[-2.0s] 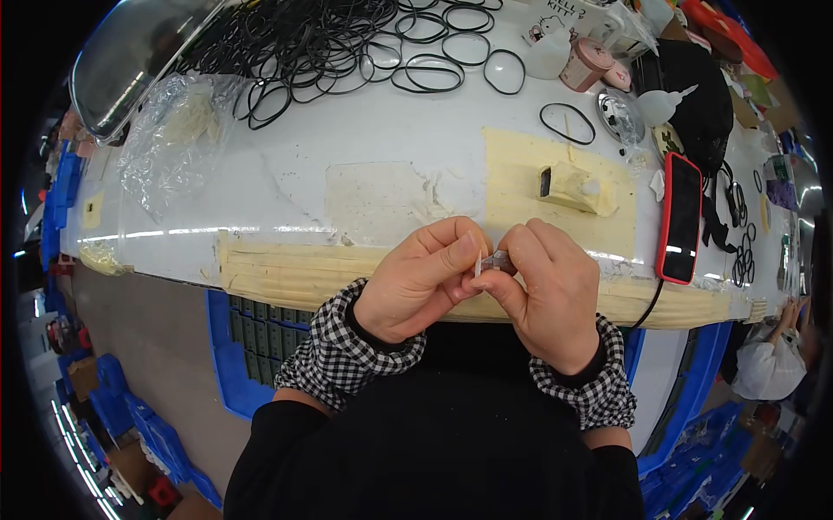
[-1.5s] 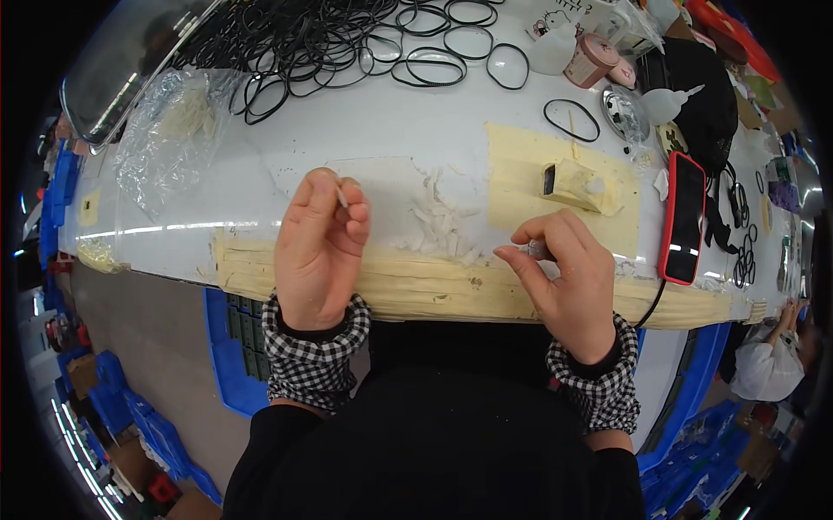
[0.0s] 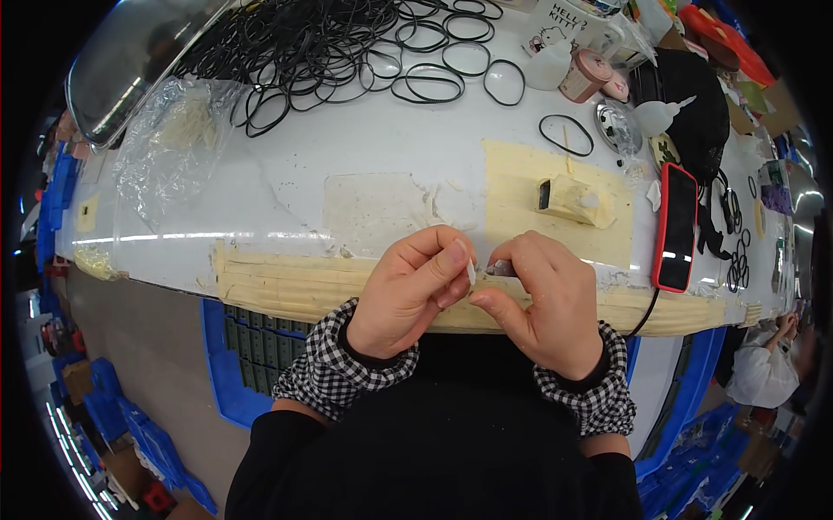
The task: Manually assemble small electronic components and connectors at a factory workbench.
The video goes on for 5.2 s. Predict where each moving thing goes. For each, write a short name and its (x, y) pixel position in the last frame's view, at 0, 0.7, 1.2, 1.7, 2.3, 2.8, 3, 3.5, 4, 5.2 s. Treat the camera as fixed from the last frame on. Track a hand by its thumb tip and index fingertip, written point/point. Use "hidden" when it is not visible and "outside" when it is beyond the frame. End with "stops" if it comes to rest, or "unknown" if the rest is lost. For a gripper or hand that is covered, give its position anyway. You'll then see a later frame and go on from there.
small metal blade tool: (501, 269) (489, 279) (490, 278) (489, 281) (455, 211) (522, 230) (526, 243) (495, 251) (491, 261) (489, 265)
small white plastic piece: (471, 272) (470, 282) (469, 283) (467, 284) (388, 230) hidden hidden hidden hidden hidden
small white plastic piece: hidden hidden hidden hidden hidden hidden (475, 233) (470, 260) (469, 265) (467, 271)
left hand: (456, 243)/(469, 260) (458, 254)/(468, 271) (460, 253)/(464, 273) (457, 251)/(466, 275) (367, 213)/(379, 221) (404, 211)/(433, 205) (449, 223)/(468, 221) (452, 228)/(474, 252) (456, 234)/(468, 258) (458, 242)/(467, 264)
right hand: (467, 302)/(504, 265) (459, 303)/(495, 275) (457, 304)/(495, 273) (457, 306)/(492, 276) (474, 209)/(468, 196) (483, 226)/(489, 214) (482, 241)/(490, 233) (463, 277)/(503, 251) (464, 283)/(498, 258) (462, 289)/(496, 260)

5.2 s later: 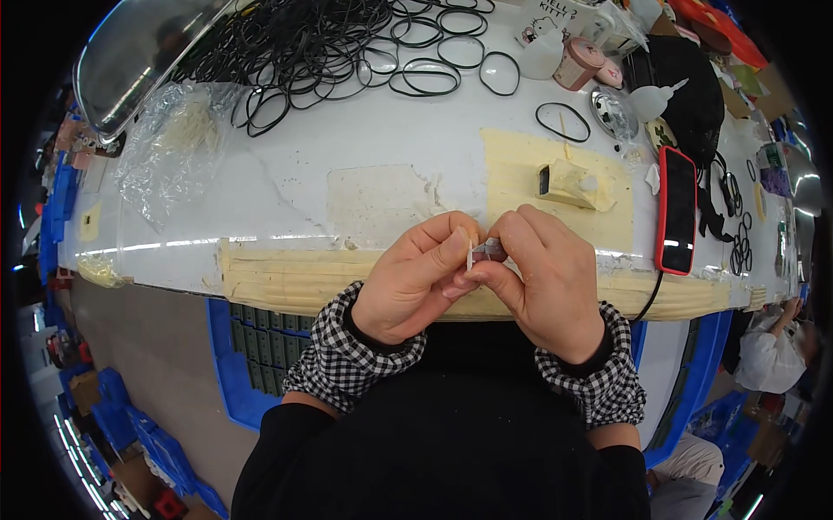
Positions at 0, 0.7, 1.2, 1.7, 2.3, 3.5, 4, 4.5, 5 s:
small metal blade tool: (492, 250) (485, 207) (485, 211) (512, 241) (493, 240) (483, 249) (510, 231) (522, 235) (492, 241)
small white plastic piece: hidden hidden hidden (467, 217) (462, 240) (462, 252) (392, 205) hidden hidden
small white plastic piece: hidden hidden hidden hidden hidden hidden hidden (471, 216) (464, 250)
left hand: (460, 228)/(470, 249) (388, 200)/(415, 190) (401, 198)/(421, 188) (453, 223)/(463, 214) (446, 214)/(466, 238) (447, 222)/(463, 251) (367, 193)/(391, 194) (434, 216)/(448, 202) (451, 221)/(470, 248)
right hand: (466, 274)/(498, 244) (501, 202)/(498, 174) (488, 194)/(502, 198) (477, 222)/(493, 219) (461, 261)/(504, 238) (456, 271)/(492, 247) (498, 240)/(507, 226) (496, 230)/(503, 219) (464, 267)/(497, 234)

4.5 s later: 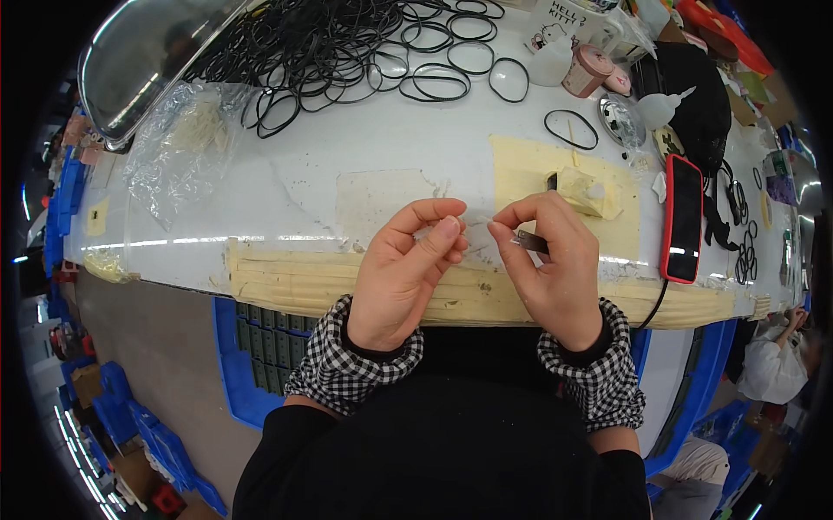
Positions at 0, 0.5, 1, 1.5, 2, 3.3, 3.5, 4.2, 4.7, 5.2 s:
small metal blade tool: (530, 242) (499, 248) (494, 254) (494, 255) (504, 245) (501, 257) (499, 261) (494, 265) (493, 270) (484, 223)
small white plastic piece: (479, 222) (472, 257) (473, 258) (472, 259) (423, 228) hidden hidden hidden hidden hidden
small white plastic piece: hidden hidden hidden hidden hidden (477, 264) (476, 266) (472, 273) (471, 274) (404, 231)
left hand: (443, 222)/(457, 208) (459, 227)/(478, 254) (458, 229)/(477, 256) (458, 229)/(475, 259) (401, 205)/(427, 197) (463, 234)/(482, 259) (463, 239)/(474, 268) (459, 243)/(469, 268) (457, 244)/(467, 268) (388, 204)/(414, 194)
right hand: (503, 236)/(510, 226) (471, 273)/(505, 241) (468, 274)/(504, 247) (468, 276)/(504, 249) (499, 253)/(510, 244) (471, 281)/(508, 258) (470, 284)/(507, 261) (467, 288)/(515, 265) (467, 291)/(513, 267) (500, 229)/(495, 212)

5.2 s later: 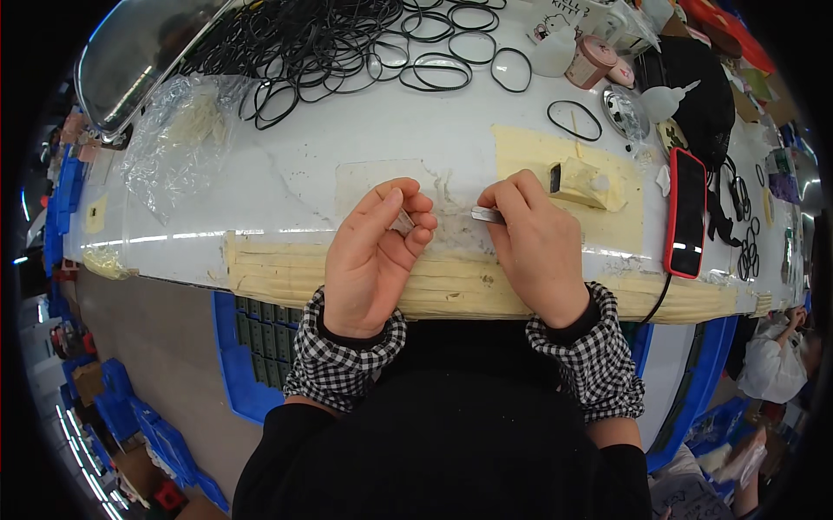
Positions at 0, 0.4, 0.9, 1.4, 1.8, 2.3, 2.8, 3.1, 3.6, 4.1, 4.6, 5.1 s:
small metal blade tool: (485, 214) (516, 247) (488, 229) (498, 250) (497, 251) (491, 257) (491, 257) (525, 235) (495, 225) (526, 277) (498, 251) (497, 254)
small white plastic piece: hidden (464, 226) (449, 237) (475, 253) (475, 256) (474, 258) (475, 258) (420, 218) (410, 210) hidden hidden hidden
left hand: (386, 195)/(414, 184) (444, 223)/(459, 211) (432, 209)/(460, 225) (459, 224)/(478, 252) (464, 227)/(480, 253) (461, 229)/(479, 253) (462, 231)/(480, 255) (401, 197)/(422, 212) (388, 194)/(411, 193) (461, 218)/(479, 231) (463, 225)/(472, 253) (458, 230)/(470, 253)
right hand: (501, 221)/(496, 203) (483, 241)/(491, 229) (471, 257)/(500, 230) (471, 270)/(512, 251) (470, 274)/(506, 252) (466, 276)/(502, 255) (468, 278)/(502, 257) (490, 248)/(526, 240) (487, 235)/(499, 225) (482, 265)/(499, 242) (469, 273)/(511, 254) (469, 276)/(510, 257)

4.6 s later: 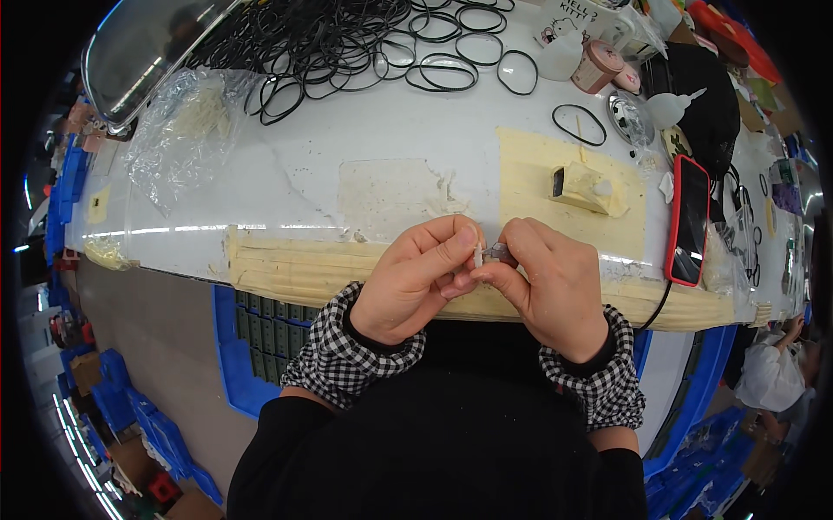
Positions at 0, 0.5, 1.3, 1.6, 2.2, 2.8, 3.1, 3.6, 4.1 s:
small metal blade tool: (500, 252) (499, 255) (513, 220) (519, 237) (495, 242) (491, 247) (490, 248) (536, 206) (489, 210)
small white plastic piece: hidden hidden hidden (472, 242) (474, 246) (472, 248) (471, 248) (456, 233) hidden
left hand: (466, 226)/(474, 253) (461, 231)/(472, 254) (425, 203)/(447, 193) (450, 216)/(470, 224) (458, 218)/(473, 236) (455, 221)/(472, 237) (456, 222)/(471, 237) (440, 207)/(449, 228) (394, 192)/(421, 184)
right hand: (471, 273)/(513, 256) (471, 277)/(512, 259) (486, 225)/(499, 215) (478, 249)/(497, 232) (465, 264)/(507, 245) (463, 266)/(500, 250) (463, 266)/(500, 250) (520, 211)/(532, 207) (495, 219)/(492, 202)

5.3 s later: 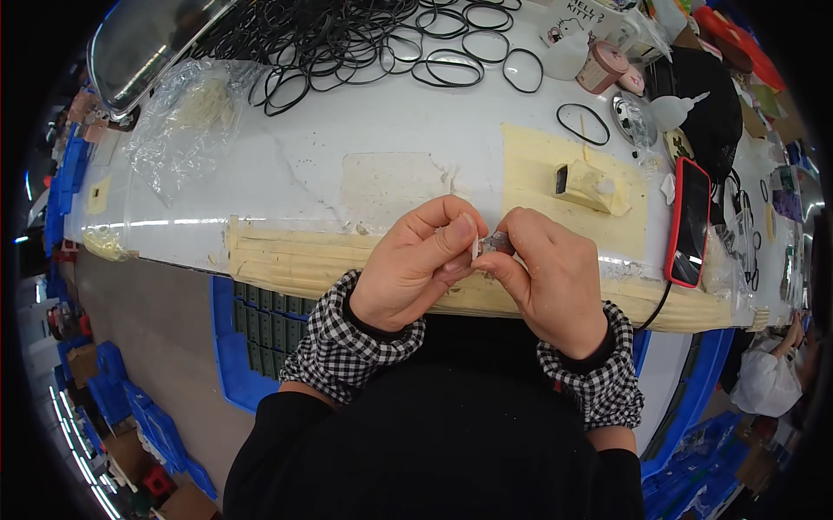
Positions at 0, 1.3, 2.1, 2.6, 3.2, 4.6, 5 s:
small metal blade tool: (496, 243) (524, 224) (512, 222) (510, 239) (498, 250) (515, 215) (504, 218)
small white plastic piece: (475, 248) (431, 213) hidden hidden hidden hidden hidden
small white plastic piece: hidden hidden hidden (475, 238) (478, 255) (422, 209) (410, 215)
left hand: (461, 217)/(479, 232) (416, 184)/(440, 195) (428, 197)/(449, 191) (461, 208)/(478, 236) (468, 223)/(475, 251) (408, 185)/(429, 186) (397, 183)/(429, 187)
right hand: (471, 260)/(509, 245) (491, 235)/(517, 225) (504, 228)/(510, 212) (472, 269)/(508, 241) (472, 270)/(512, 255) (509, 216)/(512, 205) (500, 220)/(504, 209)

